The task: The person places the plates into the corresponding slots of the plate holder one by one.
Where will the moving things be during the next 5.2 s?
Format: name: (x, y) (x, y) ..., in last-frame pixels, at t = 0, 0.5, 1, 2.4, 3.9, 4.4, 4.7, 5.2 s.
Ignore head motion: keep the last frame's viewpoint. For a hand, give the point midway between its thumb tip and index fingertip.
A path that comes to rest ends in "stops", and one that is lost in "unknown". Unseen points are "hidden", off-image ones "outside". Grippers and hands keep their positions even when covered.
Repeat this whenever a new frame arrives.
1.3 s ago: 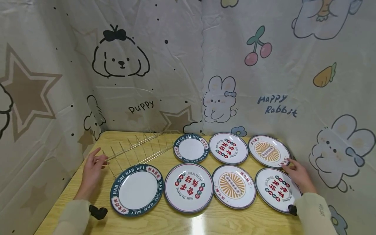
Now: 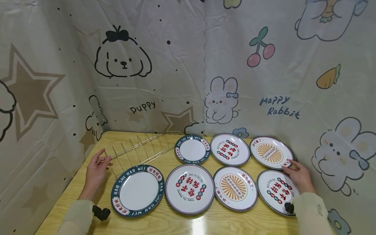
white plate with orange sunburst: (271, 153) (271, 151) (272, 150) (256, 141) (203, 132) (191, 128) (187, 127) (184, 126)
right hand: (285, 162) (287, 157) (288, 156) (274, 146) (220, 132) (207, 128) (203, 126) (199, 125)

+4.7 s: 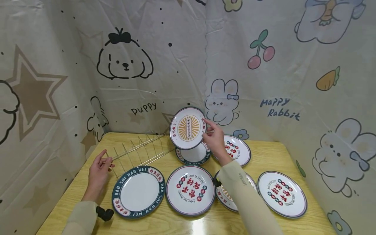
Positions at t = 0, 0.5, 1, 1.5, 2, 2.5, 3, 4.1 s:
white plate with orange sunburst: (188, 128) (185, 127) (183, 125) (181, 125) (178, 124) (176, 125) (174, 125) (171, 129)
right hand: (204, 127) (200, 126) (196, 125) (194, 125) (190, 127) (188, 129) (185, 130) (181, 135)

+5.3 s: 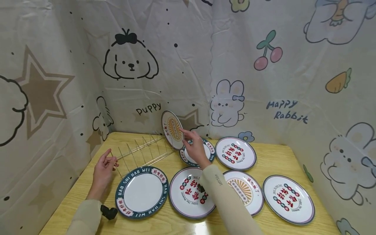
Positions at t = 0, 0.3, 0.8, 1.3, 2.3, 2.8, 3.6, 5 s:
right hand: (181, 135) (179, 134) (178, 134) (181, 135) (289, 170) (323, 208) (305, 209) (312, 202)

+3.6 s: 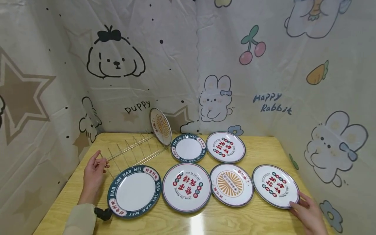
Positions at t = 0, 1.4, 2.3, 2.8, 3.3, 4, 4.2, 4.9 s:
white plate with red characters: (276, 187) (280, 184) (258, 169) (233, 160) (209, 153) (187, 147) (183, 146) (174, 143)
right hand: (292, 196) (298, 190) (276, 174) (250, 162) (226, 154) (202, 146) (199, 145) (187, 142)

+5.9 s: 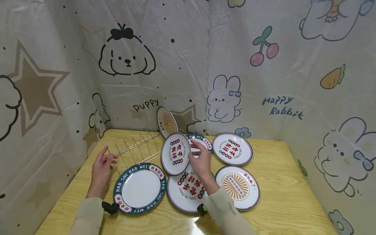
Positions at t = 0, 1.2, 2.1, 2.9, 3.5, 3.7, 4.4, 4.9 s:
white plate with red characters: (176, 153) (175, 144) (174, 145) (175, 144) (173, 145) (172, 145) (168, 138) (166, 133)
right hand: (189, 146) (184, 137) (181, 138) (183, 138) (180, 138) (178, 140) (173, 134) (174, 132)

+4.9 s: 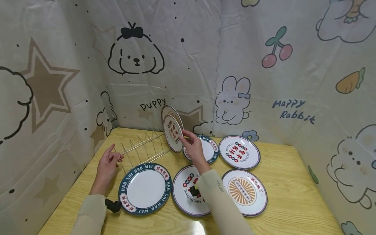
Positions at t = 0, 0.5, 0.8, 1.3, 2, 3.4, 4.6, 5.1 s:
right hand: (180, 133) (179, 133) (179, 135) (179, 136) (205, 135) (259, 157) (257, 157) (258, 154)

